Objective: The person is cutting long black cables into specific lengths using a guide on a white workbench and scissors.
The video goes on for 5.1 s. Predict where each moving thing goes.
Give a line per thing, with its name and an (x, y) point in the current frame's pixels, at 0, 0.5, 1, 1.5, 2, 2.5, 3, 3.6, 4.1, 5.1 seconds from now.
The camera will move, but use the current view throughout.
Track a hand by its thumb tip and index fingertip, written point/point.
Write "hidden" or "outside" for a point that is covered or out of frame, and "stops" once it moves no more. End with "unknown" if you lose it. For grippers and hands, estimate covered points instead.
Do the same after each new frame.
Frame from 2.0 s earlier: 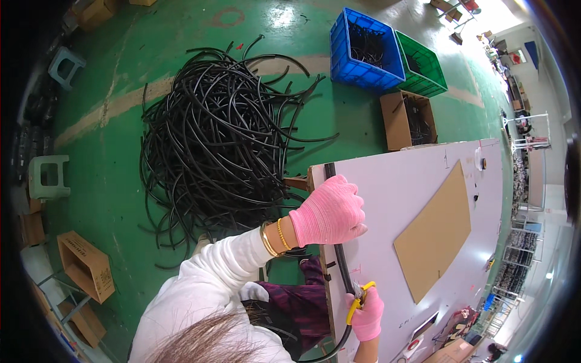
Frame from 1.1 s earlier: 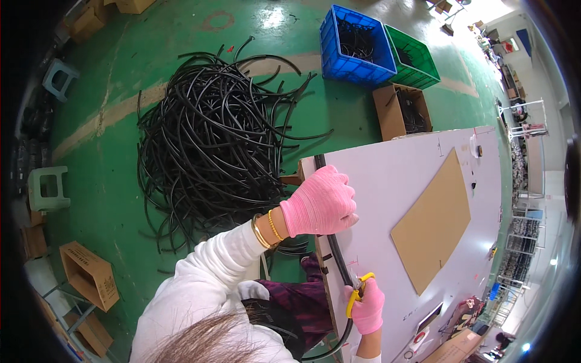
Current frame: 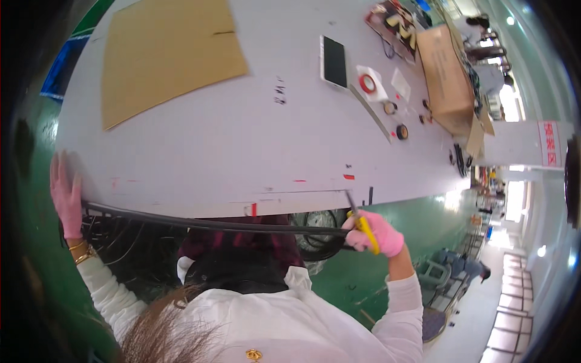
yellow-handled scissors: (360, 222) (360, 198) (351, 195) (350, 195) (348, 188) (346, 190) (350, 199) (318, 264) (316, 262) (339, 273)
long black cable: (218, 225) (249, 208) (248, 206) (247, 205) (244, 194) (264, 198) (272, 195) (279, 220) (276, 228) (366, 236)
left hand: (73, 175)/(62, 151) (68, 171)/(61, 150) (66, 170)/(60, 149) (67, 170)/(61, 149) (166, 169)/(165, 145) (341, 202)/(340, 191) (347, 205)/(342, 196) (334, 229)/(331, 226) (334, 237)/(330, 232) (342, 249)/(355, 245)
right hand: (346, 235)/(345, 230) (356, 204)/(362, 201) (349, 201)/(357, 196) (353, 199)/(359, 193) (350, 194)/(356, 190) (350, 192)/(354, 192) (352, 201)/(356, 194) (308, 269)/(308, 261) (304, 267)/(310, 261) (322, 270)/(329, 269)

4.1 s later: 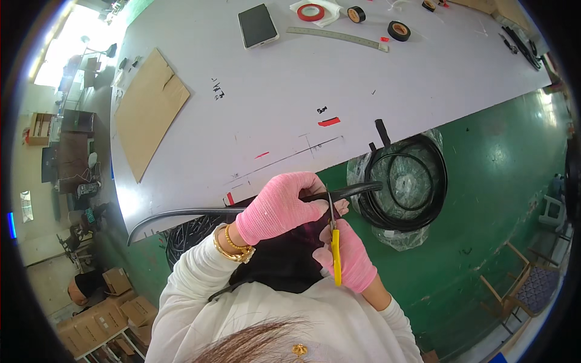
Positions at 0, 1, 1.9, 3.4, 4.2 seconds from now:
yellow-handled scissors: (335, 240) (369, 252) (258, 230) (196, 182) (184, 202)
long black cable: (218, 211) (357, 196) (202, 230) (169, 206) (165, 212)
left hand: (320, 206)/(317, 200) (308, 222)/(345, 212) (166, 235)/(180, 232) (138, 206)/(145, 215) (146, 210)/(135, 206)
right hand: (315, 248)/(326, 240) (339, 250)/(355, 247) (241, 241)/(243, 224) (199, 192)/(196, 183) (185, 210)/(180, 197)

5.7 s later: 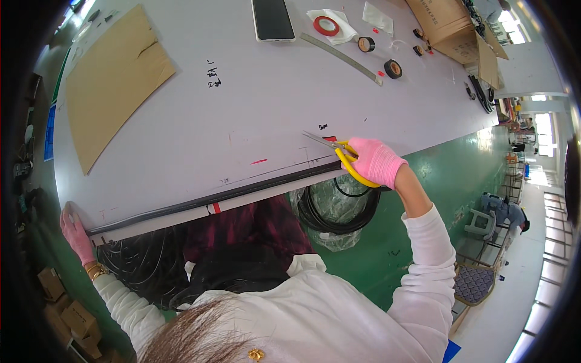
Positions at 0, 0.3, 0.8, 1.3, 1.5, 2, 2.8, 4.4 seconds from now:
yellow-handled scissors: (345, 156) (343, 153) (332, 149) (330, 151) (335, 155) (358, 243) (321, 248) (223, 234)
long black cable: (218, 197) (220, 195) (220, 189) (223, 190) (222, 190) (225, 204) (220, 217) (199, 242)
left hand: (73, 215)/(66, 204) (72, 215)/(65, 203) (321, 177)/(319, 158) (333, 168)/(321, 153) (336, 166)/(323, 151) (324, 200)/(321, 195) (320, 218)/(316, 213) (207, 260)/(198, 247)
right hand: (342, 161)/(353, 154) (342, 157)/(353, 154) (338, 156)/(347, 152) (335, 158)/(345, 155) (341, 160)/(348, 155) (348, 240)/(345, 235) (301, 252)/(309, 250) (209, 234)/(208, 220)

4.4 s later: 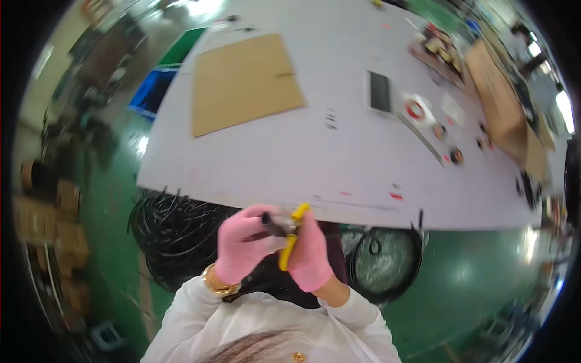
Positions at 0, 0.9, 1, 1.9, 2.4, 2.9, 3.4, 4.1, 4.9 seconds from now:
yellow-handled scissors: (292, 231) (224, 179) (222, 177) (217, 172) (240, 196) (415, 222) (401, 213) (397, 212) (389, 203)
long black cable: (274, 227) (197, 180) (196, 179) (188, 178) (197, 193) (289, 211) (294, 212) (294, 212) (294, 200)
left hand: (278, 240)/(278, 226) (179, 158)/(178, 168) (177, 157)/(177, 169) (165, 154)/(165, 170) (163, 165)/(149, 153) (150, 160)/(143, 147) (144, 161)/(139, 148) (144, 160)/(140, 148) (382, 221)/(385, 204)
right hand: (282, 227)/(285, 217) (219, 185)/(221, 175) (217, 184)/(218, 174) (212, 181)/(212, 173) (227, 202)/(236, 196) (402, 228)/(407, 224) (396, 218)/(406, 213) (398, 214)/(406, 215) (394, 210)/(400, 209)

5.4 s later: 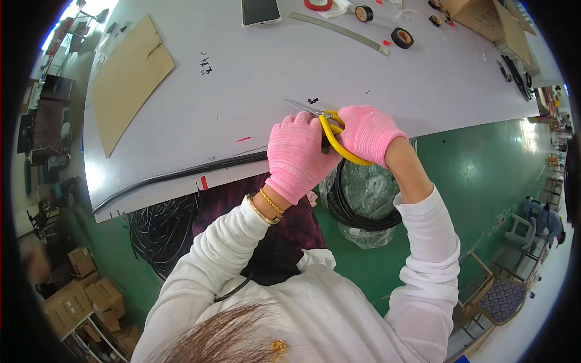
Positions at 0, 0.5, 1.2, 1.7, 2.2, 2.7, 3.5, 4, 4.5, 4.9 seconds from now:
yellow-handled scissors: (329, 128) (415, 206) (310, 242) (308, 247) (349, 268) (293, 239) (189, 177) (176, 160) (183, 151) (181, 155)
long black cable: (213, 166) (202, 185) (195, 201) (337, 203) (354, 214) (255, 231) (135, 196) (140, 181) stops
black cable length: hidden hidden hidden (163, 197) (151, 210) (112, 257) hidden hidden hidden hidden
left hand: (335, 147)/(320, 129) (309, 176)/(306, 170) (301, 213)/(299, 206) (302, 215)/(318, 200) (295, 226)/(331, 219) (156, 249)/(157, 226) (106, 192)/(90, 195) (108, 178)/(115, 187) stops
right hand: (336, 135)/(349, 132) (379, 193)/(385, 190) (291, 249)/(296, 239) (292, 245)/(296, 249) (318, 266)/(329, 265) (263, 247)/(283, 238) (189, 187)/(181, 174) (178, 171)/(173, 161) (185, 164)/(182, 154) (183, 167)/(180, 156)

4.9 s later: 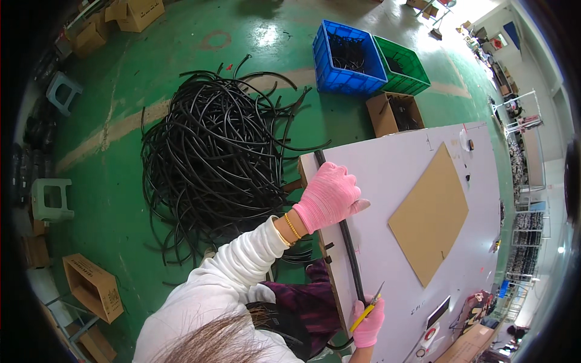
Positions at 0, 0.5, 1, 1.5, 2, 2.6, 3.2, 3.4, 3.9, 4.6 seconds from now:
yellow-handled scissors: (369, 308) (366, 305) (351, 310) outside outside outside outside (362, 362) (363, 361) outside
long black cable: (351, 256) (350, 252) (337, 261) (342, 326) (342, 320) (342, 321) (347, 316) (353, 317) (362, 330) (368, 354)
left hand: (365, 203)/(343, 200) (360, 198)/(345, 193) (332, 177)/(346, 157) (329, 147)/(343, 132) (323, 133)/(337, 119) (326, 137)/(340, 123) (356, 274)/(377, 268) outside/(363, 362) outside/(365, 360) outside
right hand: (357, 303)/(365, 300) (355, 300)/(364, 298) (349, 309)/(362, 304) outside outside outside outside outside outside outside

